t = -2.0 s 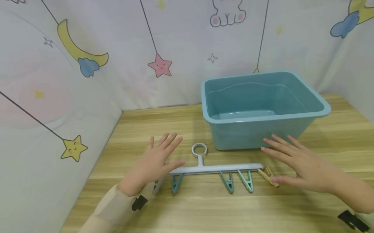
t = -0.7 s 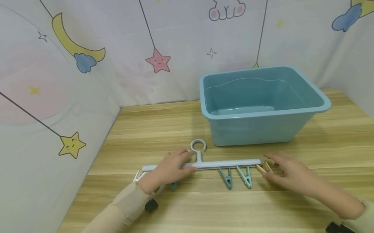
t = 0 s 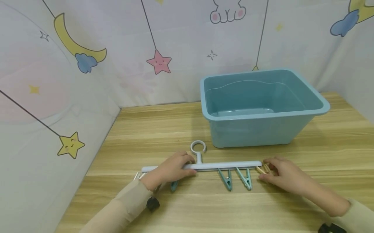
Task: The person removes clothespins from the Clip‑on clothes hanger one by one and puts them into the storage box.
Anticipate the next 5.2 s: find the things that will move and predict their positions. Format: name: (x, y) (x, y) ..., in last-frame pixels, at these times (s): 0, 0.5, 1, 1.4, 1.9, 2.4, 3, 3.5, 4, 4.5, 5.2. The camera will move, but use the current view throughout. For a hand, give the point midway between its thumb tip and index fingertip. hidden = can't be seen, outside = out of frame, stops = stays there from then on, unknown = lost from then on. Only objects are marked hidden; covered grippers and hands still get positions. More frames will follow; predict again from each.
white clip-on clothes hanger: (199, 166) (200, 166) (197, 165) (193, 161) (186, 156) (182, 142) (184, 125) (180, 123) (183, 125) stops
beige clothespin: (264, 170) (264, 171) (263, 171) (264, 168) (266, 161) (270, 145) (271, 124) (269, 126) (273, 124) (278, 120) (282, 121)
light mint clothespin: (245, 179) (245, 179) (243, 178) (235, 175) (232, 168) (234, 154) (239, 132) (234, 128) (240, 128) stops
dark teal clothespin: (226, 180) (226, 180) (224, 179) (216, 175) (209, 168) (209, 153) (212, 134) (208, 132) (213, 133) stops
left hand: (192, 167) (193, 167) (190, 167) (186, 163) (180, 158) (175, 146) (178, 129) (175, 128) (178, 131) (178, 131) (182, 130)
right hand: (255, 168) (255, 171) (253, 168) (254, 164) (255, 157) (260, 143) (262, 122) (257, 126) (260, 125) (261, 123) (259, 121)

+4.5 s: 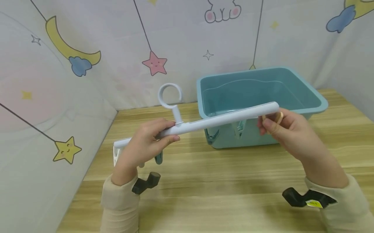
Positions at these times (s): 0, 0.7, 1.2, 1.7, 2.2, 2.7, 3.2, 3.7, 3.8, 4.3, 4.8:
beige clothespin: (275, 120) (279, 122) (281, 122) (284, 121) (281, 114) (279, 110) (282, 99) (279, 96) (277, 97) (273, 100) (271, 102)
light mint clothespin: (240, 129) (240, 130) (239, 124) (243, 122) (241, 119) (237, 116) (233, 112) (233, 113) stops
dark teal clothespin: (212, 137) (213, 135) (213, 132) (217, 132) (217, 132) (214, 130) (208, 127) (209, 128) stops
left hand: (175, 133) (178, 133) (179, 132) (182, 134) (183, 131) (179, 130) (173, 128) stops
right hand: (258, 124) (256, 121) (262, 118) (271, 110) (266, 104) (263, 106) (267, 96) (262, 94) (260, 94) (257, 102) (254, 103)

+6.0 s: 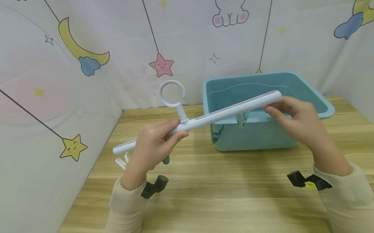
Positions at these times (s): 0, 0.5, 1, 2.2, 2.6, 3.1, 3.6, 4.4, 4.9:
white clip-on clothes hanger: (186, 125) (186, 125) (187, 125) (194, 128) stops
light mint clothespin: (242, 120) (243, 120) (244, 120) (250, 127) (252, 129) (251, 133) (251, 133) (252, 130) (256, 127)
dark teal clothespin: (217, 133) (217, 133) (218, 133) (225, 137) (225, 137) (224, 136) (225, 138) (225, 136) (224, 135)
left hand: (182, 131) (182, 131) (183, 131) (191, 133) stops
right hand: (261, 109) (261, 112) (254, 114) (240, 121) (240, 126) (241, 131) (238, 127) (238, 124) (240, 125)

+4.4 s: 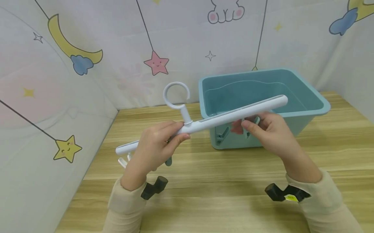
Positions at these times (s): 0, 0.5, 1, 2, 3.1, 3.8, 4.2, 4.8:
white clip-on clothes hanger: (189, 127) (190, 127) (191, 125) (192, 124) (181, 120) stops
light mint clothespin: (249, 128) (252, 125) (256, 121) (260, 119) (266, 102) (264, 101) (262, 104) (251, 108)
dark teal clothespin: (221, 135) (221, 134) (221, 130) (223, 130) (214, 123) stops
left hand: (186, 132) (187, 132) (187, 131) (188, 129) (178, 125) stops
right hand: (235, 122) (237, 123) (237, 119) (242, 114) (248, 100) (248, 99) (248, 101) (243, 107)

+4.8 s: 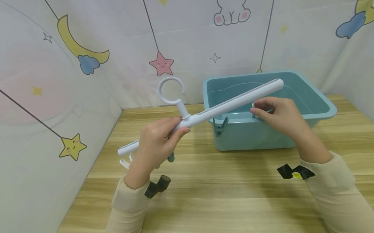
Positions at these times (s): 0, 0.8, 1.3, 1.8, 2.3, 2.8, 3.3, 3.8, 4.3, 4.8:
white clip-on clothes hanger: (188, 121) (189, 122) (189, 122) (190, 122) (194, 124) (197, 125) (197, 126) (198, 126) (200, 127) (201, 128)
dark teal clothespin: (220, 127) (220, 127) (221, 128) (223, 128) (227, 130) (229, 131) (229, 132) (230, 134) (233, 135) (236, 135)
left hand: (184, 127) (185, 127) (186, 127) (187, 127) (191, 129) (192, 130) (193, 131) (193, 130) (194, 132) (195, 133)
right hand: (248, 109) (252, 109) (246, 113) (240, 117) (232, 122) (223, 129) (218, 130) stops

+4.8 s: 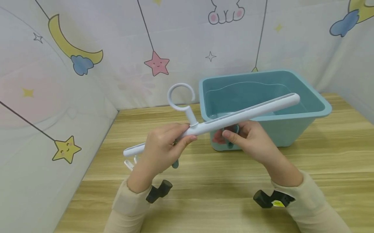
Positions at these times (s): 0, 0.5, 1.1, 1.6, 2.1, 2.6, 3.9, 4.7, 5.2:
white clip-on clothes hanger: (196, 129) (196, 129) (197, 127) (197, 127) (197, 127) (192, 123) (190, 122) (192, 123) (195, 125)
dark teal clothespin: (231, 135) (233, 134) (234, 128) (236, 129) (235, 128) (236, 123) (248, 108) hidden hidden
left hand: (190, 134) (191, 134) (192, 131) (194, 131) (193, 131) (188, 128) (185, 127) (188, 129) (191, 130)
right hand: (216, 132) (216, 130) (218, 130) (222, 126) (222, 123) (222, 120) (236, 105) (247, 105) (294, 89)

